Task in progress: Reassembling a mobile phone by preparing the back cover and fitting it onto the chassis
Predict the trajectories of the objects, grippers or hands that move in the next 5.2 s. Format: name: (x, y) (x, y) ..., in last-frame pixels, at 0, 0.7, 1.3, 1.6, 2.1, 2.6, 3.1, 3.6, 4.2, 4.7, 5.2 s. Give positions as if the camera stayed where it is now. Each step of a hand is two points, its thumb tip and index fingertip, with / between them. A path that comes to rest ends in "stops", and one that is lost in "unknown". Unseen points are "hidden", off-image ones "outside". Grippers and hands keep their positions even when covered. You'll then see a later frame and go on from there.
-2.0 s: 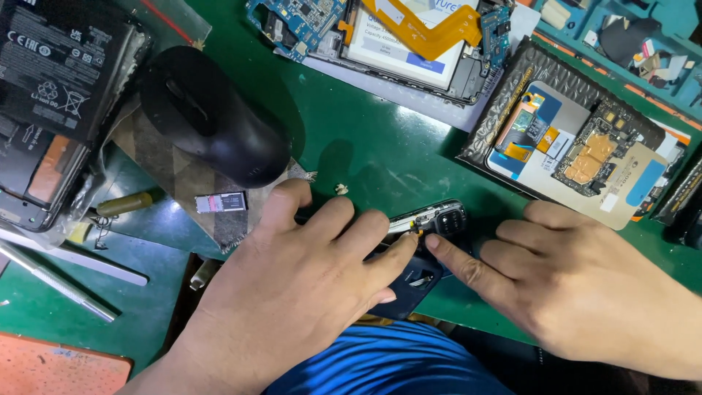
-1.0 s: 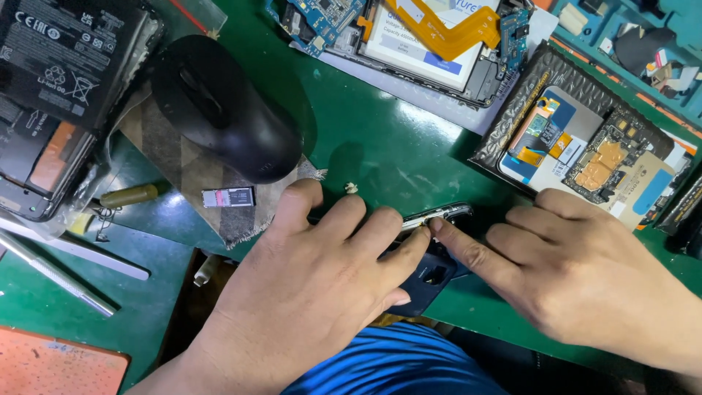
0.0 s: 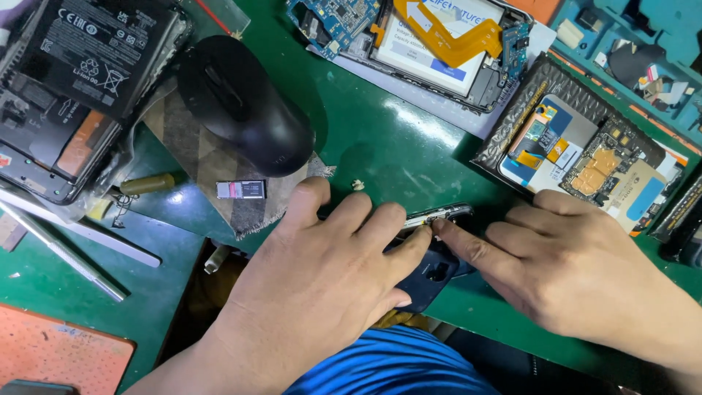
dark smartphone with back cover: (404, 248) (402, 249) (405, 251) (406, 251) (406, 252) (407, 254) (406, 255) (415, 269) (400, 274) (399, 379) outside
left hand: (397, 292)/(413, 220) (392, 289)/(407, 226) (394, 286)/(410, 224) (397, 284)/(408, 226) (393, 289)/(411, 226) (397, 285)/(412, 229) (385, 287)/(420, 225) (415, 313)/(424, 223) (369, 309)/(404, 225) outside/(366, 318) outside
right hand: (482, 263)/(447, 214) (484, 264)/(444, 216) (479, 257)/(447, 219) (483, 257)/(445, 220) (484, 262)/(445, 222) (482, 257)/(450, 227) (482, 262)/(453, 221) (542, 242)/(525, 199) (557, 280)/(546, 252) outside outside

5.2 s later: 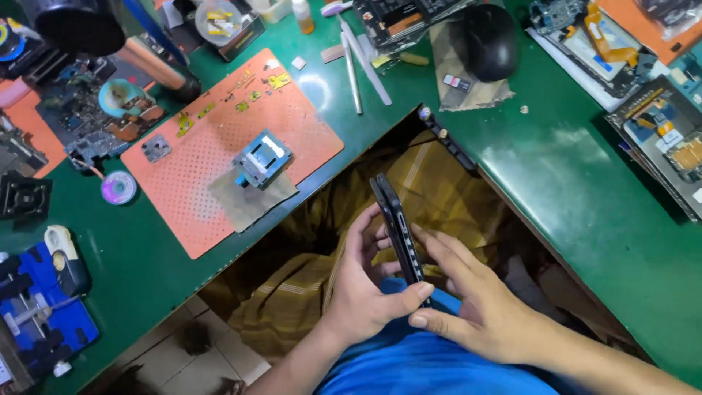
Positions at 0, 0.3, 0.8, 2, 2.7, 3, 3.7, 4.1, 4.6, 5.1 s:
dark smartphone with back cover: (399, 244) (342, 287) (314, 299) (324, 299) (327, 294) (335, 293) (332, 299) (326, 306) stops
left hand: (420, 291)/(384, 206) (357, 341)/(333, 254) (248, 320)/(306, 274) (299, 318)/(310, 281) (294, 302)/(306, 267) (310, 300)/(313, 281) (323, 315)/(318, 300) (309, 307)/(294, 287) (311, 303)/(300, 281) (311, 303)/(299, 282)
right hand: (421, 326)/(418, 237) (374, 358)/(352, 278) (362, 306)/(337, 277) (369, 309)/(339, 277) (373, 273)/(357, 248) (374, 270)/(366, 265) (360, 301)/(346, 290) (362, 309)/(341, 293) (370, 308)/(349, 290) (366, 310)/(347, 292)

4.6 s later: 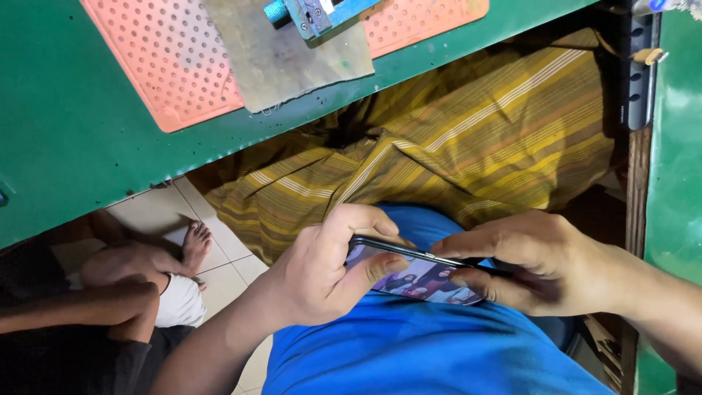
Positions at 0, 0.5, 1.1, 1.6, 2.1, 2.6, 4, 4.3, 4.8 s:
dark smartphone with back cover: (422, 272) (424, 271) (424, 258) (418, 256) (413, 254) (412, 257) (408, 282) (405, 280) (399, 276)
left hand: (399, 265)/(383, 224) (398, 265)/(383, 227) (396, 289)/(388, 272) (401, 279)/(392, 261) (396, 236)/(415, 180) (401, 244)/(421, 194) (395, 272)/(418, 229) (392, 265)/(415, 225) (399, 265)/(419, 223)
right hand: (468, 285)/(454, 257) (466, 288)/(451, 260) (450, 284)/(451, 262) (449, 275)/(445, 260) (450, 249)/(442, 249) (448, 257)/(442, 254) (449, 326)/(427, 292) (446, 323)/(427, 289) (441, 315)/(427, 284)

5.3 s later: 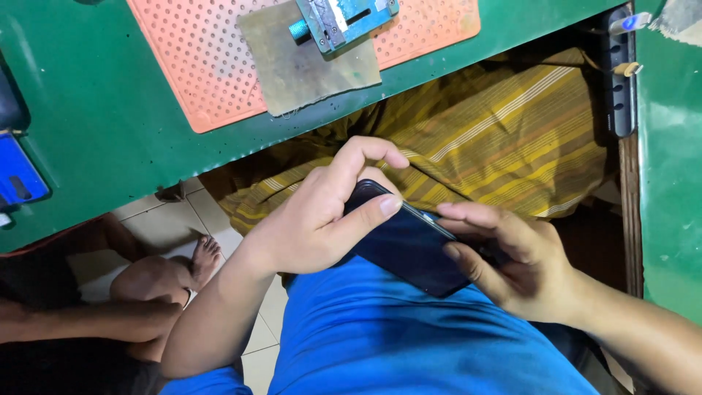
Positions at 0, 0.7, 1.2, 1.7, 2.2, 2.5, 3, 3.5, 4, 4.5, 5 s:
dark smartphone with back cover: (408, 241) (405, 250) (403, 252) (405, 252) (436, 231) (441, 222) (447, 226) (439, 230) (438, 232) (443, 214) (443, 220)
left hand: (390, 206)/(396, 160) (388, 213)/(399, 173) (392, 215)/(400, 176) (394, 218)/(403, 181) (406, 262)/(406, 235) (402, 261)/(399, 247) (383, 249)/(388, 244) (372, 239)/(382, 224) (380, 240)/(382, 217) (376, 221)/(379, 188) (386, 223)/(389, 187)
right hand: (452, 255)/(448, 209) (450, 271)/(439, 228) (450, 276)/(442, 237) (453, 282)/(444, 226) (468, 254)/(464, 219) (476, 244)/(471, 219) (483, 254)/(477, 232) (478, 251)/(476, 221) (476, 250)/(478, 222) (484, 237)/(481, 206) (480, 249)/(479, 218)

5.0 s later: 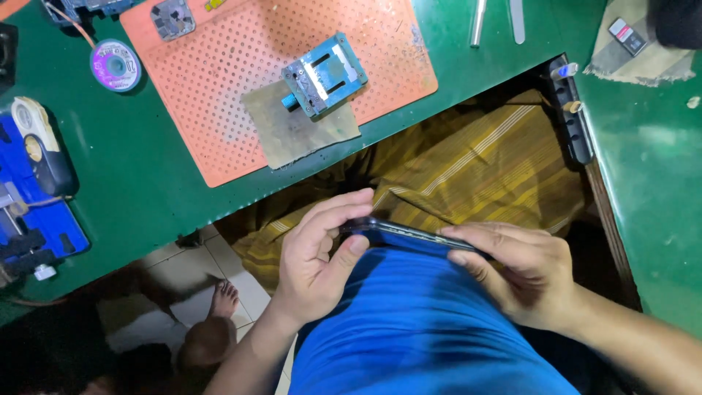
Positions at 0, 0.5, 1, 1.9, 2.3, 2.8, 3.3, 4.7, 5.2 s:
dark smartphone with back cover: (417, 237) (423, 260) (424, 271) (429, 272) (435, 273) (432, 274) (434, 274) (434, 273) (436, 260)
left hand: (365, 243)/(366, 211) (403, 275)/(399, 257) (409, 284)/(411, 269) (416, 282)/(406, 227) (424, 282)/(425, 226) (417, 280)/(412, 222) (420, 282)/(409, 228) (428, 287)/(428, 249) (408, 264)/(408, 210)
right hand: (454, 261)/(451, 233) (458, 279)/(450, 251) (451, 285)/(441, 261) (453, 295)/(436, 271) (455, 295)/(435, 268) (451, 295)/(443, 273) (455, 296)/(447, 266) (456, 298)/(444, 281) (479, 292)/(453, 250)

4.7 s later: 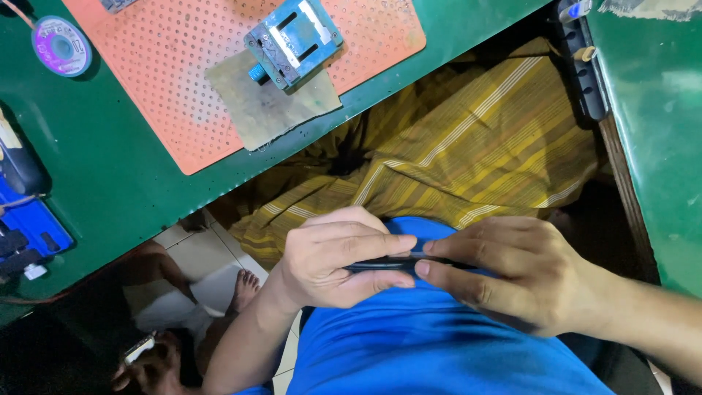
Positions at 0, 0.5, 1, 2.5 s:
dark smartphone with back cover: (417, 264) (420, 249) (403, 224) (389, 257)
left hand: (412, 279)/(407, 240) (391, 256)/(385, 198) (367, 190)/(362, 164) (363, 218)/(358, 220)
right hand: (442, 290)/(427, 272) (467, 280)/(437, 238) (495, 258)/(473, 206) (464, 288)/(444, 274)

